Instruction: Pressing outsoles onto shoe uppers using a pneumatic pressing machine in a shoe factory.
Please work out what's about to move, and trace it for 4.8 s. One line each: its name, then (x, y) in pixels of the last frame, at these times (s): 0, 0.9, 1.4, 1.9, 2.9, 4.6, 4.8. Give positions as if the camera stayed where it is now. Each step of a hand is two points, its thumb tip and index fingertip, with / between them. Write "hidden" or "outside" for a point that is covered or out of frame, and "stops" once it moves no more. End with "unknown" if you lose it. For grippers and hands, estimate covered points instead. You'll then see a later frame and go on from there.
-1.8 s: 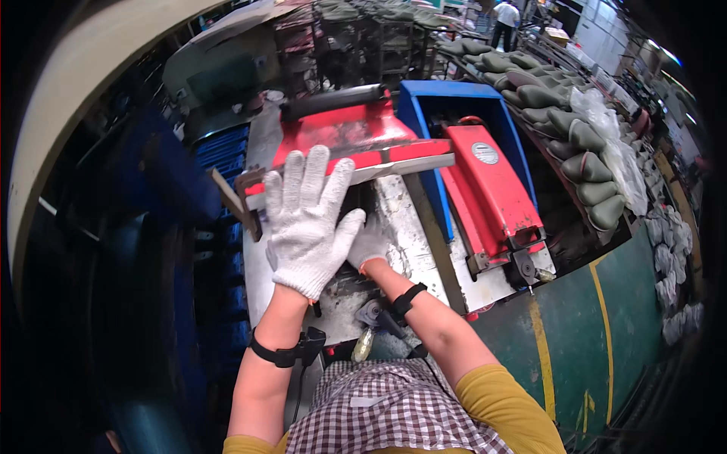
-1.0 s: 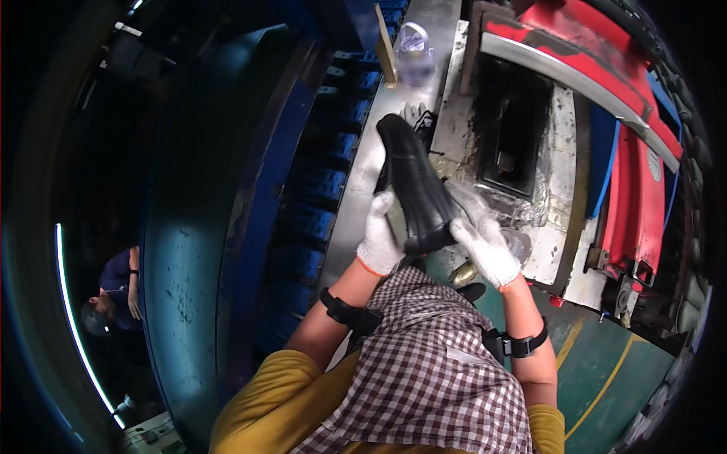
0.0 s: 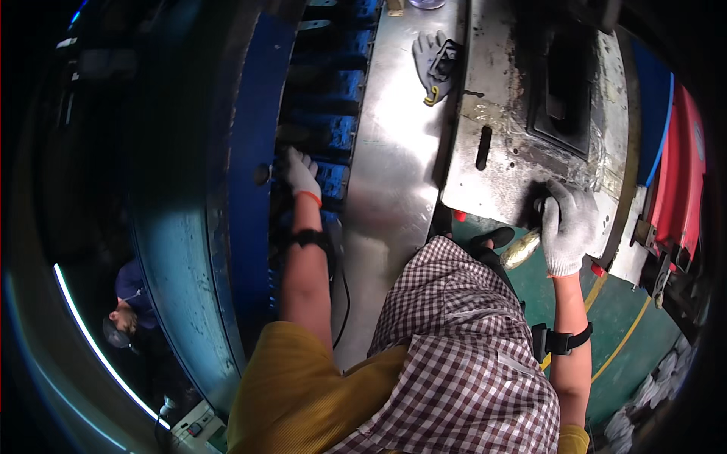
red press lid: (608, 14) (608, 14) (608, 14) hidden (587, 64) (696, 177) (696, 177)
red press lid: (678, 182) (678, 182) (678, 182) (678, 182) (678, 182) (678, 182) (699, 186)
press latch lever with brass-colored handle: (524, 245) (524, 245) (524, 245) (524, 245) (532, 247) (607, 241) (607, 241)
press latch lever with brass-colored handle: (660, 286) (660, 286) (660, 286) (660, 286) (660, 286) (645, 298) (658, 305)
black shoe on a last: hidden (328, 215) (558, 112) (563, 71) hidden hidden hidden
left hand: (288, 150)/(291, 152) (311, 228)/(326, 206) (484, 151)/(451, 84) unknown
right hand: (553, 201)/(552, 185) (552, 203)/(553, 188) (562, 139)/(579, 98) (539, 79)/(562, 54) (542, 255)/(524, 245) (636, 298)/(633, 298) (659, 271)/(664, 266)

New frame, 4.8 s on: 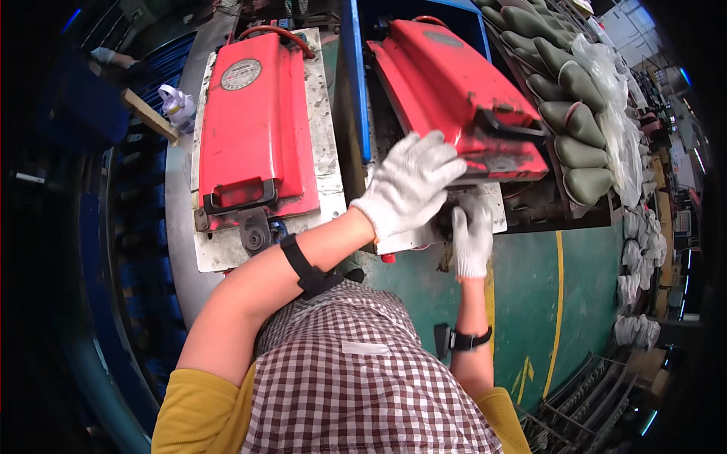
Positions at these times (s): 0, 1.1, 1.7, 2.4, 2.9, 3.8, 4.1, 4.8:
red press lid: (460, 100) (478, 36) (478, 36) (478, 36) (478, 36) (478, 36) (478, 36) (521, 23)
black shoe on a last: hidden (268, 173) (181, 268) (171, 254) (171, 254) hidden hidden hidden
black shoe on a last: hidden hidden hidden hidden (181, 321) (187, 279) (295, 181) (430, 107)
left hand: (440, 194)/(461, 164) (278, 233)/(277, 201) (166, 266)/(171, 266) (181, 312)/(182, 323) (161, 326)/(169, 318) (181, 309)/(188, 276) (283, 262)/(287, 229) (485, 1)/outside
right hand: (458, 211)/(465, 202) (336, 215)/(318, 176) (339, 235)/(322, 219) (350, 227)/(340, 212) (352, 226)/(343, 210) (312, 247)/(313, 239) (316, 251)/(329, 193) (425, 136)/(435, 109)

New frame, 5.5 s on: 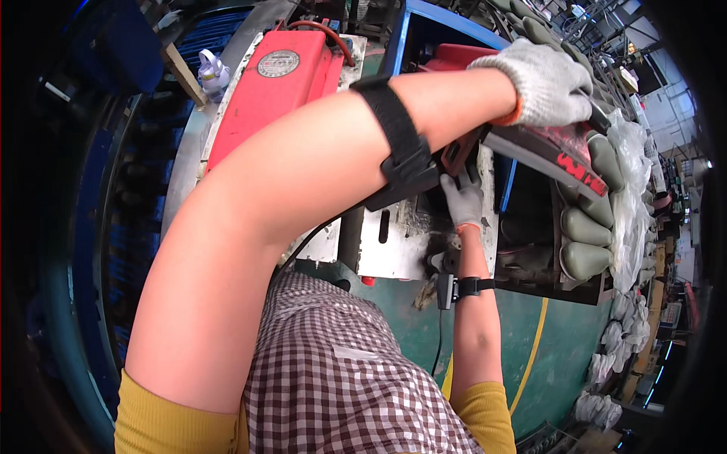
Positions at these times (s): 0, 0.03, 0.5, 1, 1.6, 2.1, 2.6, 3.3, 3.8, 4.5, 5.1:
red press lid: (273, 87) (273, 87) (273, 87) (273, 87) (273, 87) (273, 87) (273, 87) (273, 87) (273, 87) (273, 87) (236, 124)
red press lid: (545, 131) (544, 140) (460, 141) (448, 148) stops
press latch lever with brass-colored handle: (428, 288) (428, 288) (429, 288) (462, 277) (467, 267) stops
left hand: (587, 112)/(580, 92) (582, 118)/(577, 98) (474, 225)/(489, 212) (442, 236)/(462, 231) (279, 300)/(285, 293) (276, 311)/(278, 313) (301, 316)/(304, 319) (293, 294)/(294, 297) (298, 306)/(301, 304) (269, 319)/(270, 319) (236, 185)/(235, 171)
right hand: (443, 182)/(462, 164) (450, 183)/(467, 167) (444, 290)/(432, 288) (493, 284)/(481, 278) (464, 230)/(470, 215) (476, 226)/(483, 215) (485, 219)/(488, 209) (496, 221)/(503, 211) (496, 220)/(505, 209) (492, 222)/(496, 214) (421, 232)/(425, 222)

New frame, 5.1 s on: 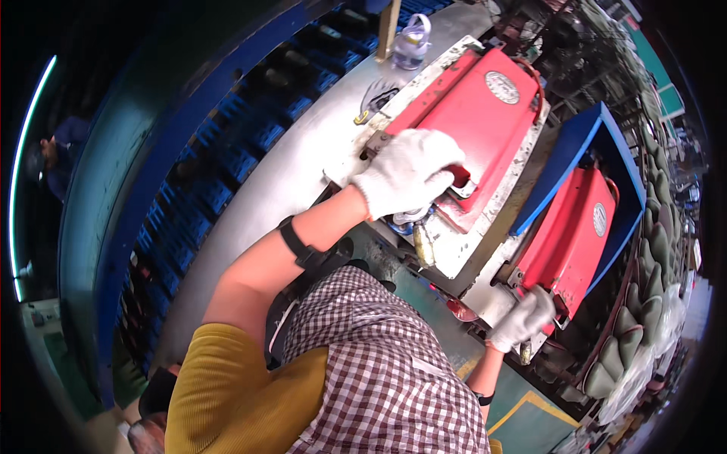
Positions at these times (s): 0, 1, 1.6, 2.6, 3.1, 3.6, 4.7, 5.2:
red press lid: (477, 123) (478, 127) (478, 130) (475, 130) (478, 124) (565, 130) (494, 49) (494, 49)
press latch lever with brass-colored handle: (421, 238) (420, 234) (420, 237) (407, 241) (387, 226) stops
black shoe on a last: hidden hidden hidden hidden hidden hidden (269, 148) (251, 120)
left hand: (447, 173)/(455, 160) (462, 214)/(450, 202) (463, 217)/(453, 206) (462, 213)/(450, 203) (472, 204)/(463, 194) (553, 115)/(588, 79) (267, 125)/(273, 128) (241, 109)/(242, 115)
right hand: (529, 296)/(537, 290) (421, 239)/(424, 248) (424, 240)/(425, 249) (392, 242)/(395, 247) (388, 237)/(388, 249) (449, 142)/(484, 141) (424, 190)/(432, 178) (425, 195)/(428, 189)

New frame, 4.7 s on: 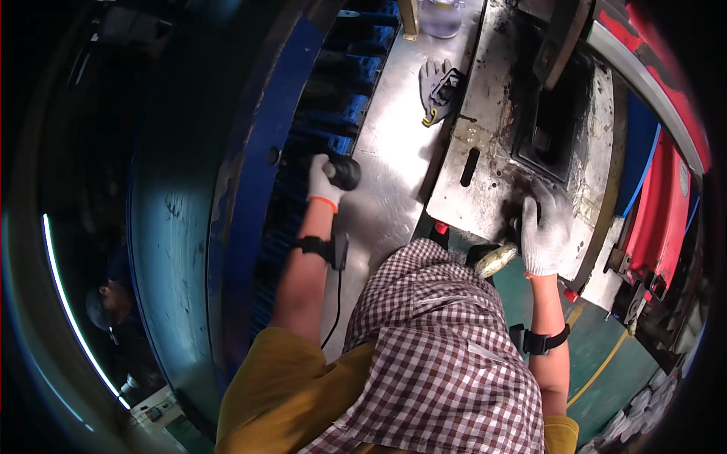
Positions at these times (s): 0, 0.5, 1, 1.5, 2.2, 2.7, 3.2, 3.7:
red press lid: (645, 68) (645, 68) (645, 68) (645, 68) (645, 68) (645, 68) (637, 77) (608, 144)
black shoe on a last: (336, 170) (302, 145) (297, 131) hidden hidden hidden hidden hidden
black shoe on a last: hidden hidden (280, 201) (344, 186) (549, 166) (577, 161) (553, 101) hidden
left hand: (326, 152)/(333, 152) (288, 143)/(291, 146) (262, 197)/(272, 196) (323, 191)/(335, 183) (519, 154)/(534, 150) (626, 200)/(647, 134) unknown
right hand: (534, 201)/(539, 184) (536, 206)/(537, 197) (534, 202)/(535, 196) (538, 194)/(533, 182) (588, 206)/(566, 160) (583, 185)/(597, 161) (534, 112)/(559, 94) (581, 197)/(582, 192)

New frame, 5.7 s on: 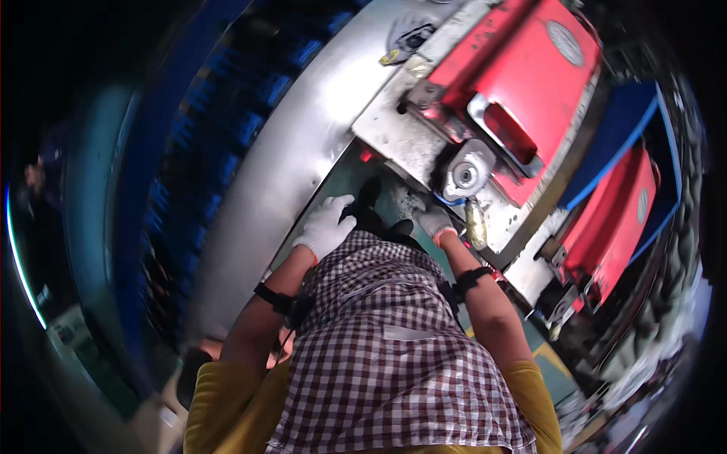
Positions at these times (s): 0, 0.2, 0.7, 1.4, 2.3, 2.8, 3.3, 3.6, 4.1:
left hand: (350, 219)/(347, 197) (332, 245)/(324, 229) (335, 260)/(327, 246) (343, 264)/(337, 252) (341, 265)/(335, 254) (340, 266)/(334, 255) (337, 269)/(332, 259) (339, 272)/(334, 263) (342, 274)/(337, 264)
right hand: (410, 210)/(420, 202) (413, 184)/(426, 188) (431, 167)/(440, 167) (423, 144)/(424, 142) (412, 139)/(420, 134) (411, 139)/(420, 137) (441, 157)/(450, 158) (454, 160)/(463, 160) (456, 156)/(464, 154)

